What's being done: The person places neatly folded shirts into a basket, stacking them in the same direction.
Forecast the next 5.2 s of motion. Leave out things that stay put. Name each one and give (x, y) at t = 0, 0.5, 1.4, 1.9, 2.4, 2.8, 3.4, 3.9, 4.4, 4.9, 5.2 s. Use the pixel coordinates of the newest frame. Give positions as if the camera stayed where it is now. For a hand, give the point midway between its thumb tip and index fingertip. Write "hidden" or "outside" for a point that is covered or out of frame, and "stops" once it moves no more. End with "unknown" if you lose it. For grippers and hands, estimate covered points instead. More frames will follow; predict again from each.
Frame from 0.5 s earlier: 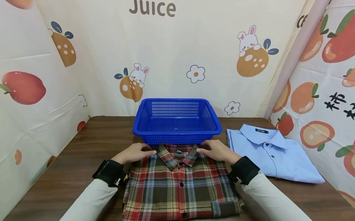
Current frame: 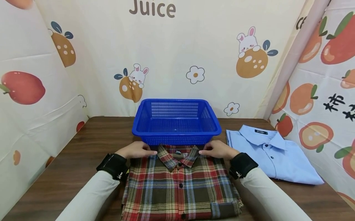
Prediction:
folded plaid shirt: (181, 184) (181, 184) (181, 184) (181, 184) (180, 186) (180, 184) (181, 149) (183, 103) (177, 118) (178, 124) (178, 127)
left hand: (151, 156) (147, 152) (138, 165) (142, 170) (140, 170) (136, 166) (130, 132) (141, 86) (149, 103) (149, 113) (148, 115)
right hand: (203, 155) (213, 151) (211, 160) (213, 164) (216, 169) (218, 171) (229, 138) (218, 94) (205, 107) (202, 112) (202, 113)

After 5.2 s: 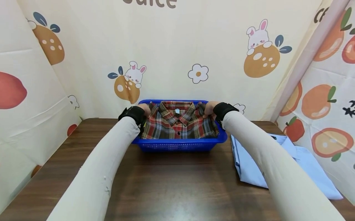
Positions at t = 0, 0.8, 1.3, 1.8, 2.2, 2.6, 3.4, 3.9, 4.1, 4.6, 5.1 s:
folded light blue shirt: (292, 165) (292, 165) (292, 165) (292, 165) (292, 165) (292, 165) (286, 170) (279, 179) (276, 186) (258, 199) (222, 198)
left hand: (146, 116) (161, 130) (164, 128) (166, 116) (166, 116) (151, 139) (153, 141) stops
right hand: (205, 116) (190, 125) (190, 128) (187, 118) (197, 109) unknown

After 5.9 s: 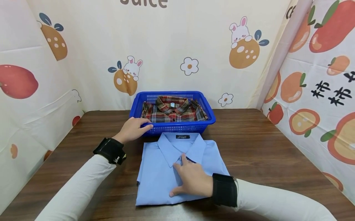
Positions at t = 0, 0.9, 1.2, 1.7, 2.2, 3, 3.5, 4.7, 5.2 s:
folded light blue shirt: (183, 169) (182, 169) (182, 169) (182, 169) (182, 169) (182, 169) (182, 169) (174, 103) (173, 114)
left hand: (151, 126) (145, 144) (152, 142) (152, 143) (145, 145) (147, 155) (146, 156) (144, 89) (146, 103)
right hand: (171, 180) (202, 143) (198, 142) (199, 142) (205, 143) (209, 149) (208, 152) (199, 96) (196, 103)

